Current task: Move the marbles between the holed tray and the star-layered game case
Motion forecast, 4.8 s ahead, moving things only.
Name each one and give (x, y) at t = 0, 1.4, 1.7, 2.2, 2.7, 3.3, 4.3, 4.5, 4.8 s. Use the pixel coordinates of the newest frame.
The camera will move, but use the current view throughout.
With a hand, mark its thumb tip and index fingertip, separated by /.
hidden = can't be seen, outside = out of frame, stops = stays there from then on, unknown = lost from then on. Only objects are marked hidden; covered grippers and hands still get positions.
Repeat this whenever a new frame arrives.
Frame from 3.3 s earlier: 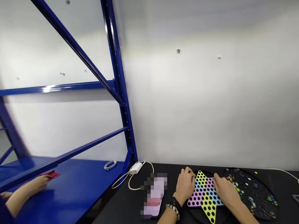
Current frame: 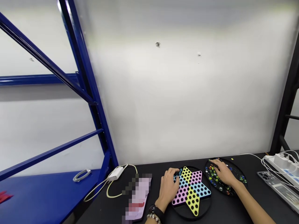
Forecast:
right hand: (216, 167)/(211, 162) (222, 154)/(223, 159) (219, 159)/(218, 161) (229, 152)/(227, 159) (224, 192)/(226, 195) (228, 190)/(224, 186) (240, 189)/(243, 192) (237, 184)/(243, 191) (234, 167)/(232, 170)

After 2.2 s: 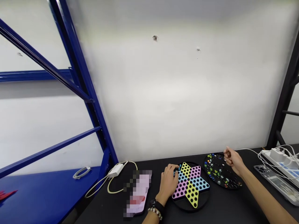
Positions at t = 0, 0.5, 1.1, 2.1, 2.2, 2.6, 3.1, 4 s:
handful of red marbles: hidden hidden hidden hidden hidden (235, 174) (213, 165) hidden
right hand: (227, 148)/(225, 154) (222, 185)/(224, 188) (226, 183)/(222, 180) (237, 182)/(240, 185) (235, 178)/(240, 184) (232, 162)/(230, 164) (212, 153)/(207, 158) (194, 166)/(201, 173)

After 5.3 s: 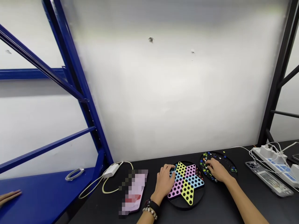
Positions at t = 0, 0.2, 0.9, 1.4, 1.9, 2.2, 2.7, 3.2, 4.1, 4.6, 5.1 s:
handful of clear white marbles: hidden hidden hidden hidden hidden hidden hidden (231, 170) hidden hidden (216, 171)
right hand: (208, 166)/(206, 165) (211, 161)/(209, 159) (206, 162)/(204, 161) (210, 152)/(210, 153) (215, 168)/(219, 172) (218, 172)/(219, 174) (218, 164)/(224, 171) (229, 159)/(227, 162) unknown

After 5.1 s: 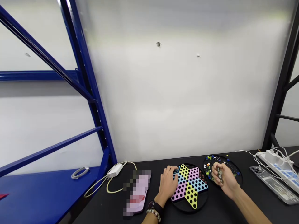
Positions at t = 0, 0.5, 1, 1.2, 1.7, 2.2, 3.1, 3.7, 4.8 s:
handful of clear white marbles: (220, 174) hidden hidden hidden (202, 198) stops
right hand: (215, 163)/(216, 171) (190, 191)/(197, 201) (195, 196)/(194, 201) (199, 203)/(196, 204) (239, 172)/(235, 173) (229, 158)/(229, 158) (214, 178)/(217, 182) (211, 164)/(214, 171) (216, 183)/(219, 187)

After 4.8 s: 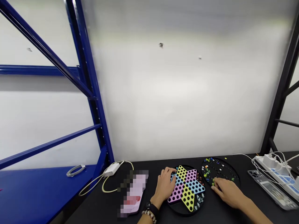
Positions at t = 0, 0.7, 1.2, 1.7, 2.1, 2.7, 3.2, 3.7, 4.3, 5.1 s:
right hand: (213, 185)/(217, 190) (206, 178)/(208, 180) (217, 154)/(216, 160) (210, 160)/(211, 163) (210, 154)/(211, 161) (202, 166)/(205, 171) (176, 187)/(179, 197) outside/(170, 206) (172, 223)/(169, 203) outside/(170, 204)

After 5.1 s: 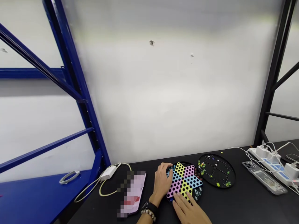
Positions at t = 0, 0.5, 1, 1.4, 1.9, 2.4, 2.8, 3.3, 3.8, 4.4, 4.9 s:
round black holed tray: (216, 170) (216, 170) (216, 170) (221, 176) stops
right hand: (173, 223)/(169, 201) (187, 206)/(185, 185) (217, 185)/(214, 184) (214, 186)/(219, 194) (206, 179)/(202, 174) (211, 158)/(209, 160) (202, 162)/(203, 164) (201, 163)/(202, 166) (226, 152)/(227, 156) (219, 155)/(219, 160) (210, 156)/(213, 160)

